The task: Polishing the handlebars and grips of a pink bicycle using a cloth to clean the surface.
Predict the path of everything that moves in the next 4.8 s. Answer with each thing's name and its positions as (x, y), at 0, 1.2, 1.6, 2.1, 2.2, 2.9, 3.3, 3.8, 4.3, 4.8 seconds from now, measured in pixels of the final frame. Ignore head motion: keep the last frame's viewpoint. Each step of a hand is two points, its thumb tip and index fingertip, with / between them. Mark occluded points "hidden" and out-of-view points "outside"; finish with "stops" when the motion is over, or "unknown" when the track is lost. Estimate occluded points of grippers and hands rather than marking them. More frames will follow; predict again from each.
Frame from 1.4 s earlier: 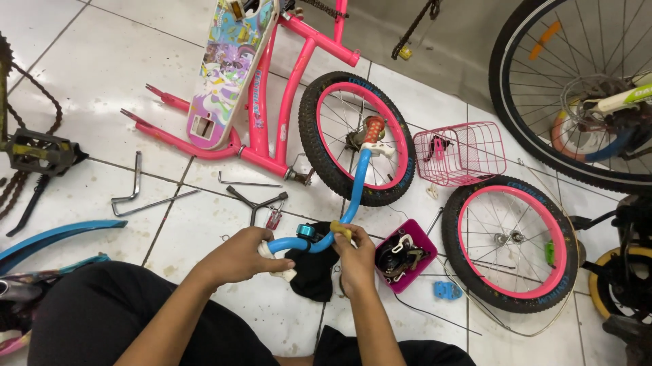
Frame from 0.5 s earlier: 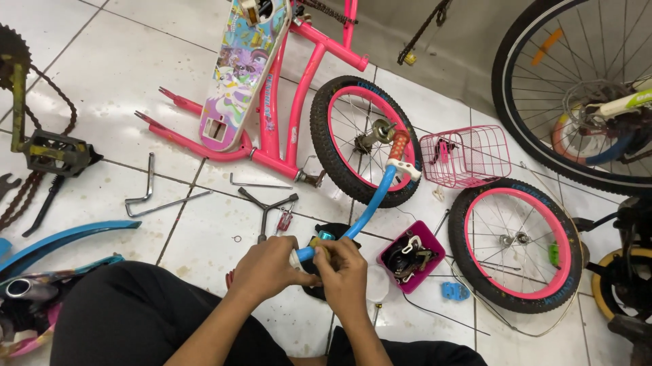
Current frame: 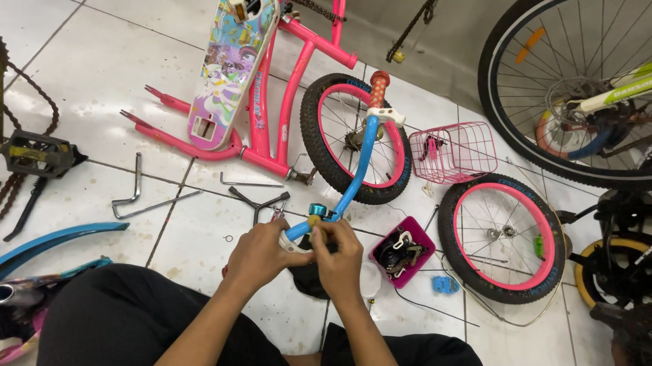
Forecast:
small yellow polishing sponge: (315, 222) (308, 221) (303, 223) (302, 222) (302, 222) (300, 222) hidden hidden hidden hidden
left hand: (312, 261)/(282, 244) (310, 260)/(290, 237) (308, 260)/(289, 235) (312, 264)/(289, 235) (308, 265)/(289, 233) (303, 256)/(287, 222) (310, 263)/(286, 220) (312, 266)/(291, 224) (306, 266)/(290, 215) (305, 266)/(290, 218)
right hand: (315, 233)/(315, 231) (303, 232)/(302, 226) (298, 231)/(297, 228) (314, 224)/(312, 222) (301, 230)/(300, 227) (298, 230)/(297, 225) (301, 230)/(299, 222) (319, 220)/(316, 219) (300, 234)/(297, 226) (322, 220)/(320, 218)

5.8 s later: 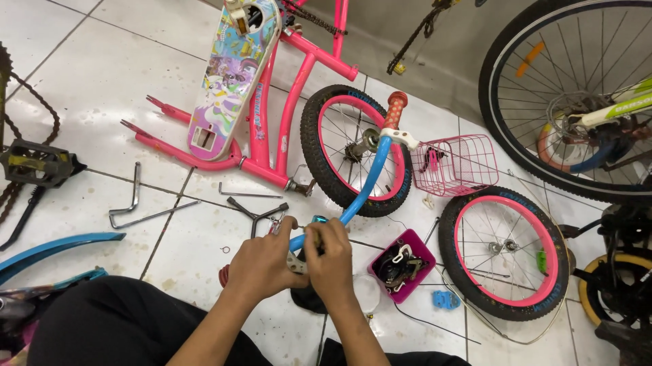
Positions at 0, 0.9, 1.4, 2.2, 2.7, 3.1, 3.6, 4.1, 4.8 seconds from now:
blue handlebar with red grips: (364, 195) (367, 198) (367, 196) (374, 200) (378, 201) stops
small yellow polishing sponge: hidden hidden (296, 236) (341, 273) (362, 290) stops
left hand: (302, 280)/(287, 227) (306, 280)/(287, 222) (304, 278)/(289, 221) (333, 282)/(297, 250) (333, 286)/(298, 253) stops
right hand: (307, 233)/(307, 230) (318, 234)/(316, 231) (303, 251)/(292, 242) (364, 288)/(369, 293) (360, 302)/(358, 292) (360, 298)/(358, 285) (365, 291)/(360, 284) (363, 295)/(359, 286) (359, 297)/(358, 286)

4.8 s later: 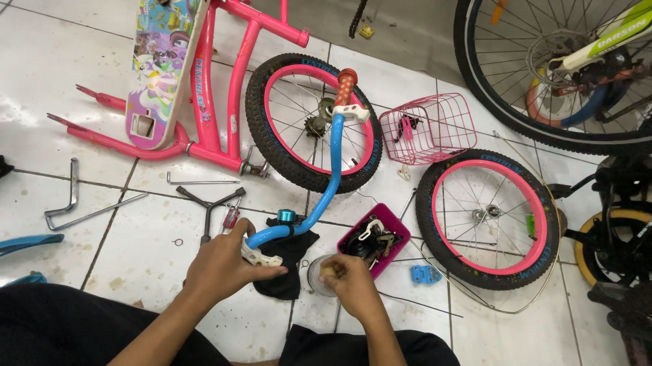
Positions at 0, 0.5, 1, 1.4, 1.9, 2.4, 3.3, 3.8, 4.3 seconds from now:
blue handlebar with red grips: (334, 182) (335, 182) (334, 182) (333, 182) (334, 181) (335, 182) (336, 184) (345, 171) (341, 160)
small yellow polishing sponge: (328, 271) (330, 271) (332, 271) (344, 270) hidden hidden (333, 267) (337, 262) (348, 268)
left hand: (285, 275)/(249, 241) (285, 275)/(250, 242) (286, 275)/(250, 244) (286, 275)/(249, 244) (285, 274)/(250, 243) (287, 274)/(252, 244) (277, 266)/(256, 240) (249, 235)/(270, 237) (223, 217)/(264, 216)
right hand: (322, 282)/(321, 271) (332, 277)/(329, 272) (329, 280)/(330, 269) (336, 271)/(335, 268) (342, 267)/(341, 263) (336, 271)/(335, 269) (329, 273)/(331, 269) (331, 268)/(334, 262) (341, 274)/(342, 269)

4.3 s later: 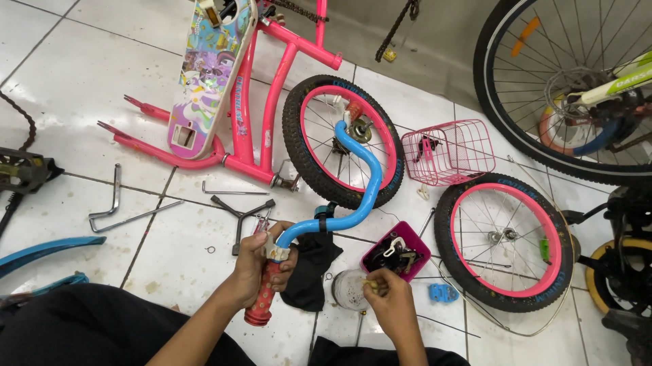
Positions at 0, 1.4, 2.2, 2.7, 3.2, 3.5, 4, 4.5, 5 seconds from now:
blue handlebar with red grips: (375, 181) (365, 174) (366, 178) (365, 181) (363, 188) (364, 186) (357, 191) stops
small yellow polishing sponge: (372, 285) (279, 234) (281, 230) (290, 231) (293, 232) (294, 233) (302, 235) (310, 240) (317, 244)
left hand: (262, 230)/(298, 231) (248, 226)/(292, 230) (254, 228)/(293, 228) (263, 230)/(293, 227) (276, 240)/(297, 232) (275, 239)/(299, 231) (304, 269)/(289, 222) (308, 270)/(288, 217) (311, 278)/(287, 217)
right hand: (365, 290)/(366, 285) (283, 253)/(279, 236) (279, 250)/(274, 230) (293, 253)/(284, 236) (291, 262)/(278, 246) (303, 248)/(296, 230) (306, 247)/(295, 228) (318, 255)/(307, 251) (316, 249)/(306, 244)

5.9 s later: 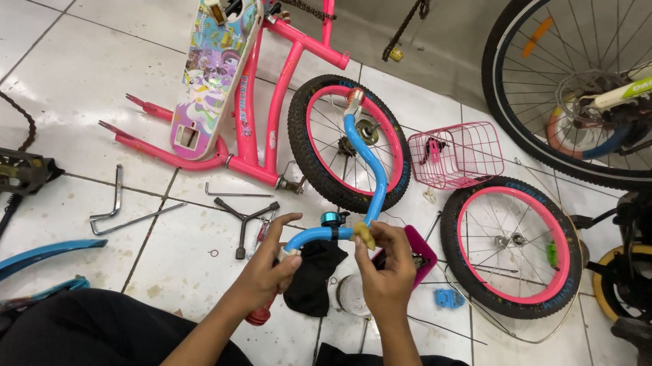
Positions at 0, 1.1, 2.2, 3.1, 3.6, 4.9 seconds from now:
blue handlebar with red grips: (381, 186) (378, 183) (376, 194) (372, 191) stops
small yellow polishing sponge: (364, 235) (336, 246) (353, 241) (328, 241) (333, 238) (333, 240)
left hand: (299, 257)/(300, 214) (271, 241)/(304, 218) (294, 259)/(303, 221) (288, 257)/(300, 219) (285, 254)/(299, 218) (291, 260)/(300, 222)
right hand: (357, 244)/(370, 224) (331, 260)/(336, 251) (348, 243)/(353, 232) (322, 256)/(324, 242) (329, 252)/(332, 240) (332, 254)/(332, 237)

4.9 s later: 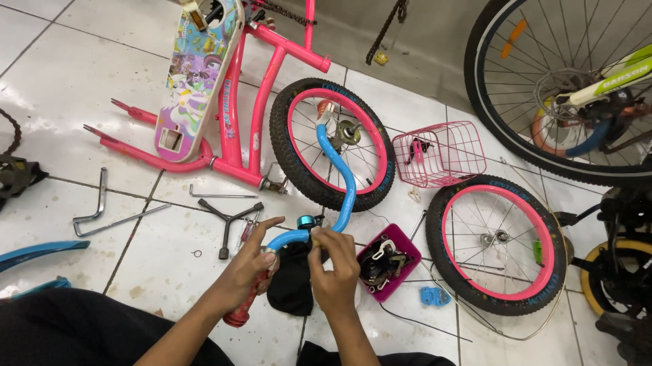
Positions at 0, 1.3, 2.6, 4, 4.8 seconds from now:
small yellow polishing sponge: (315, 235) (307, 251) (329, 238) (328, 243) (319, 251)
right hand: (314, 249)/(313, 232) (304, 267)/(298, 258) (328, 248)/(332, 236) (323, 249)/(323, 237) (312, 256)/(314, 246)

